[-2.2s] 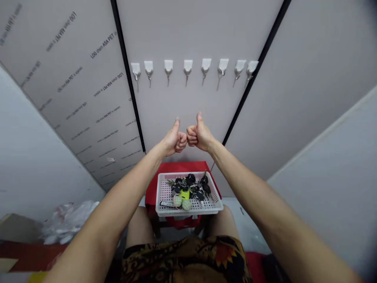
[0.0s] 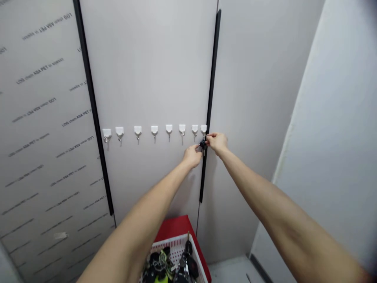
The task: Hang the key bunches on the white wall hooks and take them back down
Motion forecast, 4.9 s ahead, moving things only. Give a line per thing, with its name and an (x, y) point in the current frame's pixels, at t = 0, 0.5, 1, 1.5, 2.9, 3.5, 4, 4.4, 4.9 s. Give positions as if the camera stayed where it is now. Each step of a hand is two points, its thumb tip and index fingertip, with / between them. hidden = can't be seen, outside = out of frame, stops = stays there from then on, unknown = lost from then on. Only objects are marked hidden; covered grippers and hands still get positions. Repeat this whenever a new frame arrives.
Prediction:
black-headed key bunch: (192, 265) (192, 265) (188, 261) (185, 254) (195, 145) stops
black keys with metal clip: (180, 262) (180, 262) (180, 262) (180, 262) (180, 262) (176, 267) (178, 229) (179, 215) (177, 195)
left hand: (200, 153)/(199, 146) (171, 247)/(176, 240) (177, 268)/(179, 259) (179, 261)/(181, 249) (173, 205)/(176, 197) (166, 268)/(172, 261) (175, 236)/(177, 224) (175, 222)/(172, 218) (180, 178)/(178, 175)
right hand: (208, 137)/(206, 136) (187, 241)/(181, 242) (190, 252)/(185, 250) (183, 242)/(183, 243) (191, 176)/(188, 172) (179, 261)/(177, 259) (177, 220)/(179, 222) (187, 203)/(186, 204) (180, 184)/(177, 188)

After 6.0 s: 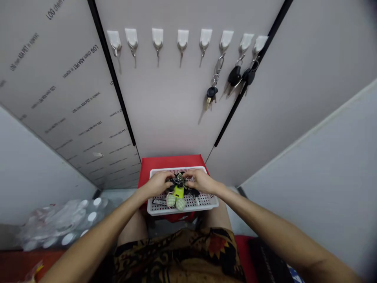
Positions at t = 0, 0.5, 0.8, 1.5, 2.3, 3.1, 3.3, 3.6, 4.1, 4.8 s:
brass key bunch with large ring: (178, 179) (181, 179) (183, 165) (188, 142) (197, 85) stops
green charm keychain with strap: (177, 195) (177, 195) (177, 195) (177, 195) (177, 195) (176, 178) (174, 166) (176, 149) (181, 146) (199, 140)
left hand: (171, 184)/(176, 180) (175, 179)/(177, 180) (180, 161)/(180, 164) (190, 127)/(192, 131) (185, 114)/(190, 104) (172, 165)/(172, 170) (177, 151)/(176, 157) (175, 130)/(175, 139) (180, 141)/(179, 135) (174, 135)/(174, 142)
right hand: (187, 185)/(182, 181) (187, 175)/(184, 174) (189, 163)/(185, 161) (198, 130)/(194, 134) (208, 76)/(206, 72) (181, 173)/(174, 171) (184, 159)/(180, 149) (185, 152)/(181, 151) (181, 142)/(180, 138) (201, 139)/(200, 134)

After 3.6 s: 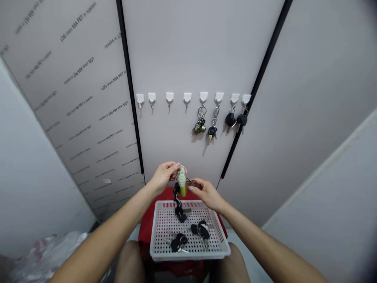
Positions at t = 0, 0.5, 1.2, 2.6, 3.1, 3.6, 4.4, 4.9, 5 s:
green charm keychain with strap: (182, 182) (186, 180) (201, 175) (187, 154) (182, 152) stops
black keys with metal clip: (180, 213) (183, 214) (183, 214) (183, 214) (183, 214) (183, 214) (175, 195) (171, 172) (170, 146)
left hand: (181, 164)/(181, 173) (185, 174)/(185, 168) (180, 169)/(180, 174) (184, 105)/(183, 107) (178, 182)/(179, 180) (176, 213)/(180, 215) (171, 192)/(170, 192) (172, 162)/(176, 162) (170, 136)/(174, 141)
right hand: (190, 185)/(186, 183) (186, 176)/(185, 172) (204, 173)/(203, 168) (190, 113)/(185, 116) (193, 178)/(188, 174) (188, 222)/(183, 217) (179, 202)/(181, 192) (172, 156)/(173, 159) (169, 130)/(169, 131)

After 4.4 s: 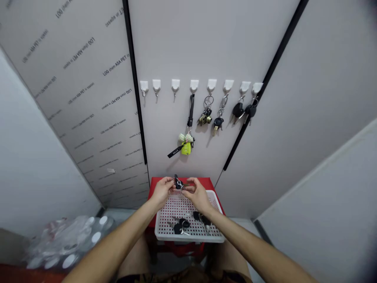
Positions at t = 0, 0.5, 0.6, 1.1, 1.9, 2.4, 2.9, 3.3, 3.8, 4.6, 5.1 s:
black keys with metal clip: (179, 184) (176, 161) (175, 136) (173, 117) (173, 112) stops
black and silver key bunch: (203, 218) (203, 218) (203, 218) (203, 218) (204, 213) (207, 187) (184, 156) (168, 117) (155, 105) stops
small black-headed key bunch: (181, 226) (181, 226) (181, 226) (181, 226) (181, 226) (181, 226) (181, 226) (181, 226) (181, 226) (179, 211) (149, 125)
left hand: (175, 181)/(174, 181) (178, 152)/(181, 151) (176, 124)/(179, 129) (175, 103)/(178, 108) (198, 217)/(203, 213) (206, 184)/(205, 179) unknown
right hand: (183, 191)/(185, 181) (178, 145)/(179, 148) (175, 118)/(175, 119) (174, 99)/(173, 97) (203, 216)/(200, 213) (204, 179)/(202, 180) (186, 145)/(184, 147) (170, 109)/(168, 109) (160, 95)/(157, 95) (181, 207)/(181, 209) (152, 114)/(150, 112)

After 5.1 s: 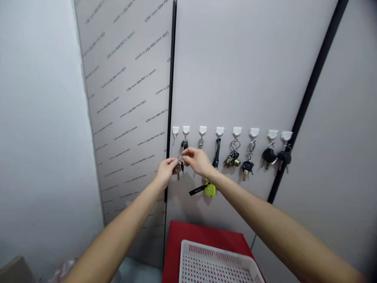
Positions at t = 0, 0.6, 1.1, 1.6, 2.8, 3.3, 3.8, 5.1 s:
brass key bunch with large ring: (233, 159) (233, 159) (233, 159) (233, 159) (233, 159) (233, 159) (233, 159) (240, 142)
green charm keychain with strap: (210, 188) (210, 188) (210, 188) (210, 188) (210, 188) (210, 188) (210, 188) (220, 183)
black keys with metal clip: (201, 145) (201, 145) (201, 145) (201, 145) (217, 170) (230, 236) (239, 267) (239, 267)
black and silver key bunch: (184, 145) (184, 145) (184, 145) (184, 145) (170, 136) hidden hidden (227, 274)
small black-headed key bunch: (179, 166) (174, 148) (174, 148) (174, 148) (180, 128) hidden hidden (222, 274)
left hand: (180, 160)/(180, 163) (170, 161)/(170, 164) (226, 173)/(209, 146) (199, 163)/(191, 149) (181, 130)/(178, 133) unknown
right hand: (184, 158)/(182, 156) (184, 152)/(179, 147) (237, 172)/(247, 145) (217, 165)/(214, 156) (211, 161)/(212, 166) (220, 226)/(221, 229) (241, 172)/(239, 166) (249, 128)/(243, 128)

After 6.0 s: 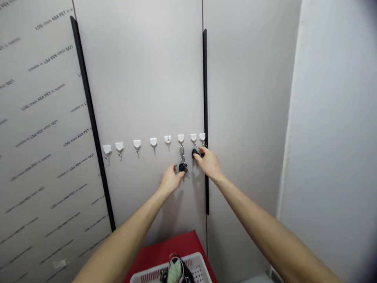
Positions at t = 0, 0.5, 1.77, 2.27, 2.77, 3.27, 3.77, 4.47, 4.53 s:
black-headed key bunch: (204, 148) (204, 148) (207, 145) (185, 212) (201, 275) hidden hidden hidden hidden
black-headed key bunch: (195, 153) (195, 136) hidden hidden hidden hidden hidden hidden hidden
black keys with metal clip: (183, 167) (183, 144) hidden hidden hidden hidden hidden hidden hidden
left hand: (183, 175)/(180, 171) (179, 135)/(182, 139) unknown
right hand: (194, 157)/(195, 151) (197, 130)/(195, 132) (204, 150)/(207, 144) (188, 222)/(184, 215) (204, 272)/(204, 272) (192, 276)/(188, 277) outside/(158, 280) (179, 220)/(180, 225) (182, 213)/(183, 217)

